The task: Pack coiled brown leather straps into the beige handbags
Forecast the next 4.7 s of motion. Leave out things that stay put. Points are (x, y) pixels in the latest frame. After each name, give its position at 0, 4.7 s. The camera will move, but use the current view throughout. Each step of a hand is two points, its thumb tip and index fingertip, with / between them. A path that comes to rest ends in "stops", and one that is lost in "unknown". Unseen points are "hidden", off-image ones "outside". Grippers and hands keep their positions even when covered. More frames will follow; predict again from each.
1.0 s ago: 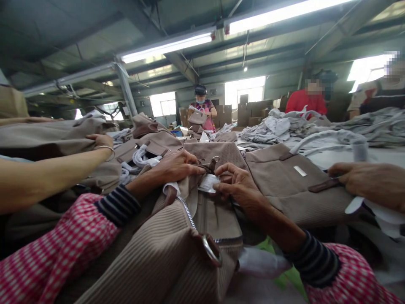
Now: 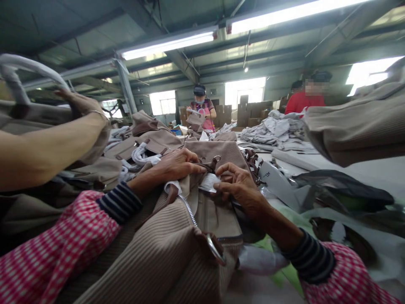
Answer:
beige corduroy handbag: (177, 241) (209, 201)
left hand: (206, 169)/(199, 172) (241, 170)/(240, 163)
right hand: (213, 188)/(218, 176) (329, 249)/(314, 240)

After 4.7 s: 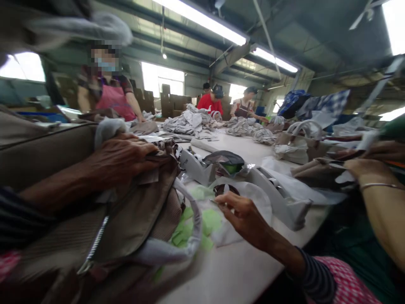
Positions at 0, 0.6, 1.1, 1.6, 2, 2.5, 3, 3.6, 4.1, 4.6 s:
beige corduroy handbag: (108, 220) (104, 236) (115, 221) (110, 226) (116, 223) (111, 227) (108, 222) (110, 225) (91, 245) outside
left hand: (154, 164)/(153, 157) (155, 158)/(149, 158) (156, 163)/(152, 162) (155, 161)/(149, 161) (159, 163)/(151, 160) (140, 157)/(160, 155) (154, 148)/(158, 155) (142, 157)/(153, 160) (134, 139)/(147, 145) unknown
right hand: (222, 209)/(214, 207) (222, 199)/(217, 197) (170, 179)/(165, 184) (183, 166)/(183, 164) (174, 171)/(178, 176) (170, 183)/(163, 183) (170, 176)/(161, 171) unknown

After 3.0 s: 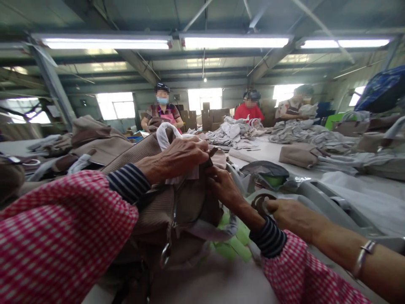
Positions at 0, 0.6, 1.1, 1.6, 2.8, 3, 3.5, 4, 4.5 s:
beige corduroy handbag: (171, 207) (172, 209) (165, 216) outside outside outside (180, 261) (177, 260) (186, 253)
left hand: (199, 158)/(201, 163) (190, 164)/(198, 167) (187, 152)/(194, 156) unknown

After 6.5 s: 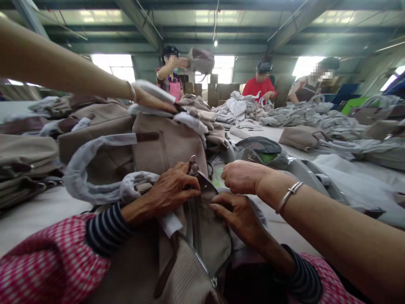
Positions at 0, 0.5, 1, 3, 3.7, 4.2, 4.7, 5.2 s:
beige corduroy handbag: (177, 253) (174, 249) (184, 216) (180, 215) (186, 215) (186, 206) (195, 197) (185, 209)
left hand: (200, 190)/(199, 195) (200, 189)/(199, 194) (199, 196)/(199, 196) (212, 196)/(209, 195) (211, 189)/(206, 193) (205, 184)/(198, 189) (201, 183)/(195, 192) (204, 185)/(199, 190)
right hand: (213, 206)/(211, 210) (210, 205)/(204, 198) (205, 194)/(203, 198) unknown

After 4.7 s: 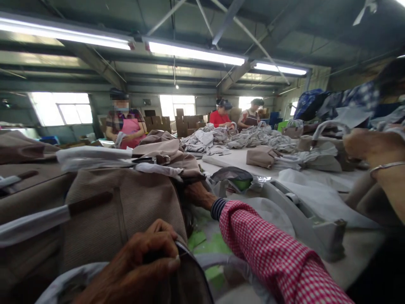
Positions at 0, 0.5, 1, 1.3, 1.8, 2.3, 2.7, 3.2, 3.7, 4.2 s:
beige corduroy handbag: (171, 287) outside outside outside outside outside outside outside stops
coiled brown leather strap: hidden (210, 212) (234, 237) (234, 251) (239, 242) (249, 250) (245, 262) (237, 259) (235, 265) (238, 277)
left hand: (177, 259)/(169, 274) (182, 260)/(176, 267) (181, 263)/(177, 269) (181, 261)/(175, 270) (184, 257)/(180, 263) (183, 252)/(180, 255) (182, 247)/(178, 250) (181, 247)/(176, 251) (177, 240)/(176, 246) (179, 241)/(174, 250)
right hand: (189, 193)/(188, 198) (210, 220)/(214, 216) (236, 257)/(232, 247) (248, 256)/(239, 261) (219, 215)/(217, 215) (207, 216)/(208, 211) (196, 220)/(192, 213) (185, 212)/(189, 209) (182, 223)/(179, 220) (178, 230)/(174, 229)

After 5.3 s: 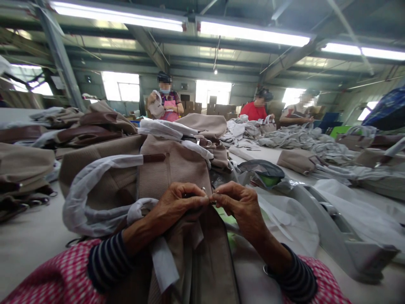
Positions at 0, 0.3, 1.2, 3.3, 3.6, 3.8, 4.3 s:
beige corduroy handbag: (184, 258) (185, 257) (187, 255) hidden (203, 233) (194, 275) (189, 288)
coiled brown leather strap: hidden hidden hidden (249, 225) (261, 228) (257, 233) (254, 231)
right hand: (212, 194)/(215, 197) (212, 199)/(209, 202) (215, 199)/(209, 205) (194, 203)/(198, 202) (206, 197)/(206, 199) (235, 220)/(235, 212) (245, 236)/(242, 221)

